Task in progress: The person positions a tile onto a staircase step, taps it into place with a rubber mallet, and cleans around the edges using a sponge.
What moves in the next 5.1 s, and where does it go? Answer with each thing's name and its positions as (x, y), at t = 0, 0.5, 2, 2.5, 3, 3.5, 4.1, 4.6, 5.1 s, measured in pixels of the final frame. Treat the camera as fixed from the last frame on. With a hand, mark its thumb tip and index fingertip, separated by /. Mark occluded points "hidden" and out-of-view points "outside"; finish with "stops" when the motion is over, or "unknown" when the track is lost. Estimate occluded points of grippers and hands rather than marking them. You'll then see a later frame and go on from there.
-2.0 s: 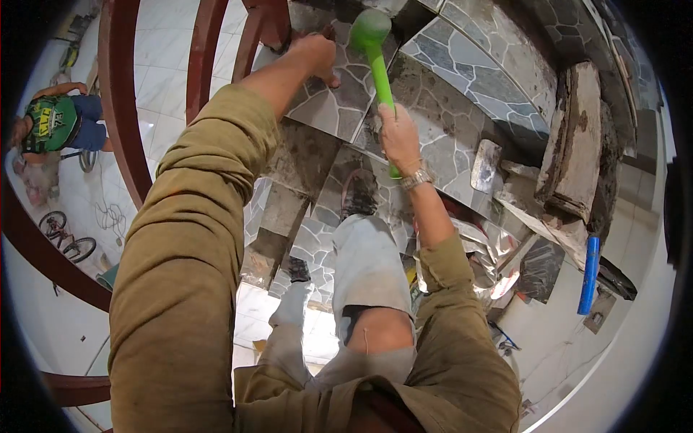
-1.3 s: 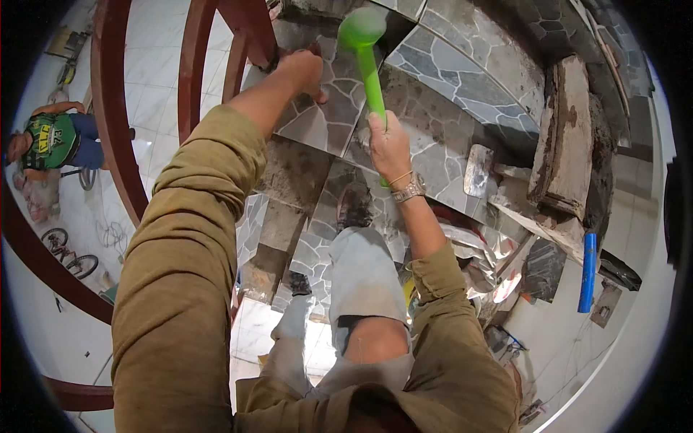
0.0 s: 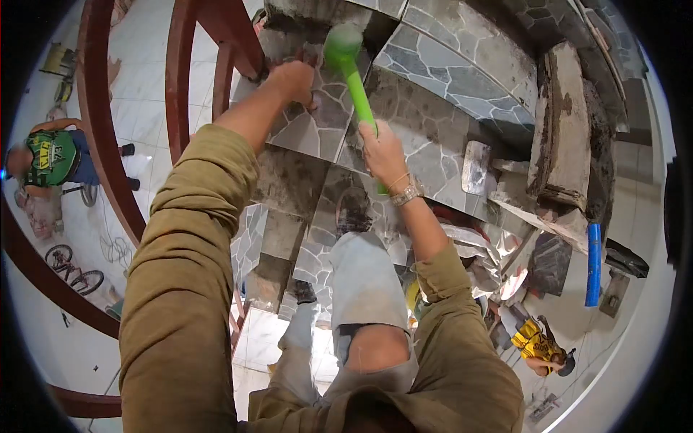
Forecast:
green rubber mallet: (355, 87) (360, 90) (357, 96) (360, 88) (362, 84) (360, 97) (357, 101) (361, 95) (352, 110)
right hand: (364, 124)/(366, 135) (365, 122)/(370, 132) (365, 130)/(367, 137) (365, 120)/(369, 128) (365, 127)/(367, 134) (369, 135)/(372, 146) (368, 137)/(369, 146) (368, 142)/(370, 148) (364, 145)/(369, 155)

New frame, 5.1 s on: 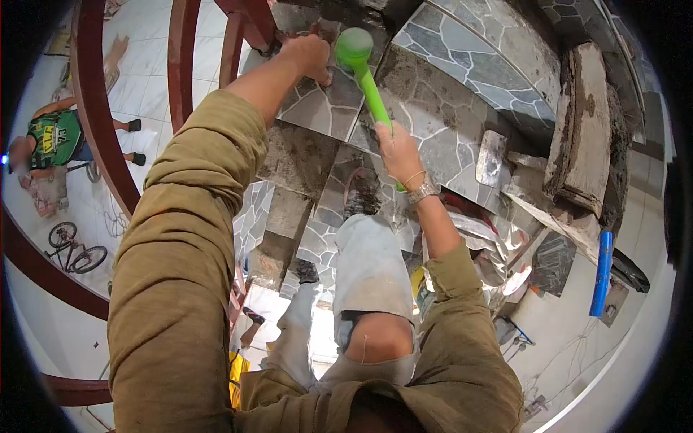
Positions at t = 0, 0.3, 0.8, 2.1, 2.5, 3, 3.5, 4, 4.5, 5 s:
green rubber mallet: (368, 88) (366, 81) (368, 54) (334, 27) (325, 30) (322, 22) (325, 24) (370, 61) (359, 38) (347, 39)
left hand: (323, 83)/(316, 60) (324, 84)/(308, 58) (324, 81)/(309, 53) (324, 85)/(310, 65) (323, 83)/(311, 66) (323, 83)/(309, 69) (323, 85)/(310, 67) (318, 61)/(292, 47) (318, 70)/(299, 45) (317, 70)/(302, 41)
right hand: (379, 125)/(383, 136) (379, 120)/(381, 132) (374, 98)/(379, 107) (351, 66)/(357, 70) (346, 63)/(353, 71) (345, 54)/(352, 63) (345, 59)/(352, 65) (380, 97)/(383, 107) (370, 80)/(375, 92) (360, 76)/(366, 87)

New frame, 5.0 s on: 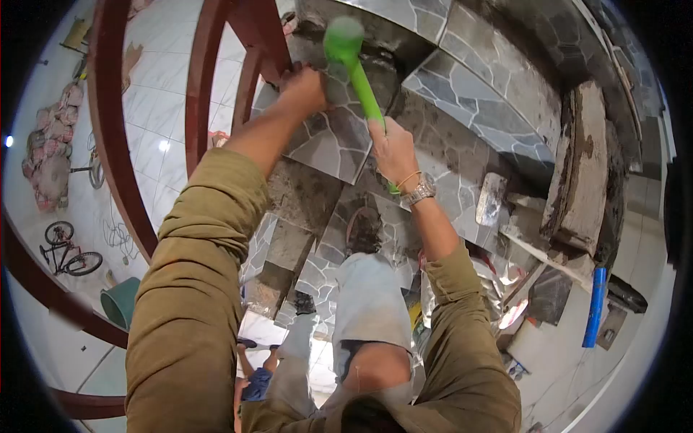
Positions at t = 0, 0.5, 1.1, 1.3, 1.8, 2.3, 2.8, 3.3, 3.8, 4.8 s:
green rubber mallet: (361, 83) (364, 94) (367, 105) (365, 104) (369, 123) (371, 122) (372, 122) (379, 127) (374, 125) (388, 121)
left hand: (328, 111)/(315, 79) (327, 107)/(312, 80) (330, 123)/(308, 92) (332, 121)/(308, 91) (333, 122)/(308, 96) (348, 182)/(351, 161) (326, 129)/(328, 103) (319, 123)/(323, 79) (316, 124)/(315, 79) (339, 136)/(331, 83)
right hand: (372, 123)/(376, 132) (375, 132)/(382, 141) (377, 143)/(385, 149) (378, 143)/(385, 149) (386, 162)/(389, 171) (386, 160)/(393, 166) (385, 163)/(390, 172) (386, 161)/(389, 170) (384, 166)/(388, 169) (390, 170)/(392, 174)

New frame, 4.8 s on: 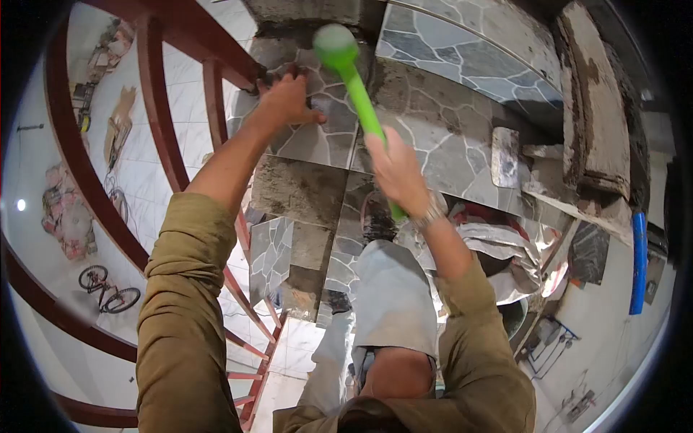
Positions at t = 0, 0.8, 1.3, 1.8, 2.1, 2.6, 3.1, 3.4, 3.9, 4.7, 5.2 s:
green rubber mallet: (356, 91) (357, 84) (366, 97) (447, 263) (458, 289) (512, 164) (504, 175) stops
blue-handled trowel: (639, 224) (639, 224) (639, 224) (639, 224) (639, 224) (639, 224) (639, 224) (659, 237) (590, 256) (434, 128) (426, 113)
left hand: (321, 122)/(302, 72) (320, 122)/(300, 73) (319, 118)/(300, 75) (329, 247)/(337, 214) (322, 368)/(310, 350) (291, 354)/(289, 351) (167, 71)/(126, 71) (164, 79)/(163, 86) (168, 79)/(163, 82) stops
right hand: (371, 143)/(378, 148) (371, 118)/(376, 128) (382, 137)/(383, 147) (441, 305)/(447, 299) (448, 322)/(451, 316) (495, 197)/(505, 192) (656, 259)/(654, 262) (655, 251)/(654, 263) (582, 296)/(581, 253) (427, 135)/(439, 135) (418, 121)/(438, 120)

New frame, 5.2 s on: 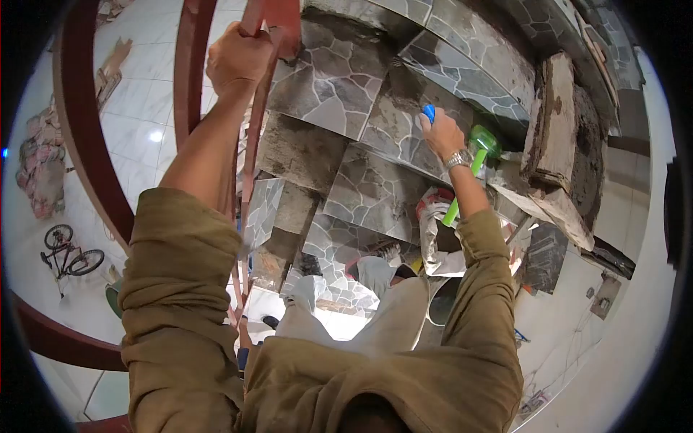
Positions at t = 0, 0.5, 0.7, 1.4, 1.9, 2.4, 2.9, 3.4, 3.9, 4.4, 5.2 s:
blue-handled trowel: (428, 110) (409, 199) (496, 221) (404, 125) (339, 64) (383, 81) (385, 84) (386, 102) (580, 162) (421, 139) (372, 87)
right hand: (422, 115)/(435, 117) (413, 220)/(427, 200) (498, 245)/(506, 228) (404, 130)/(405, 135) (334, 68)/(341, 76) (377, 86)/(384, 92) (376, 88)/(384, 97) (377, 116)/(396, 108) (583, 162)/(572, 163) (424, 142)/(421, 153) (361, 82)/(357, 94)

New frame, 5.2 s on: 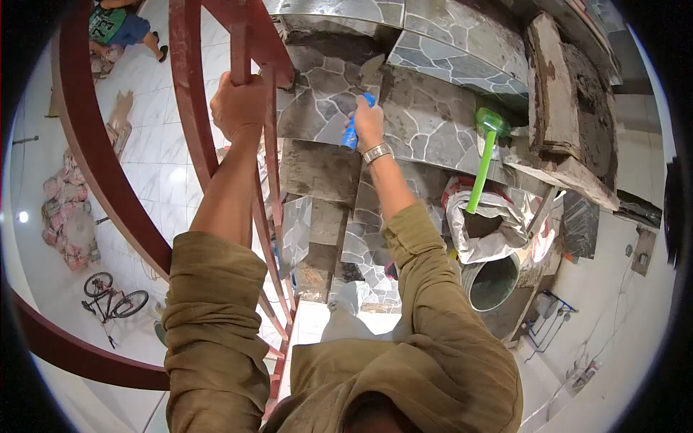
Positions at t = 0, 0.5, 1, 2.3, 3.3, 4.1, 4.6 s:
blue-handled trowel: (369, 97) (358, 86) (331, 86) (331, 58) (359, 73) (417, 109) (622, 151)
left hand: (251, 77)/(244, 79) (252, 78)/(245, 81) (251, 77)/(245, 81) (250, 76)/(243, 81) (251, 78)/(244, 81) (253, 78)/(245, 80) (266, 71)/(246, 79)
right hand: (358, 96)/(357, 107) (347, 83)/(343, 96) (324, 89)/(328, 100) (325, 64)/(335, 70) (355, 78)/(367, 78) (422, 127)/(431, 114) (627, 155)/(613, 147)

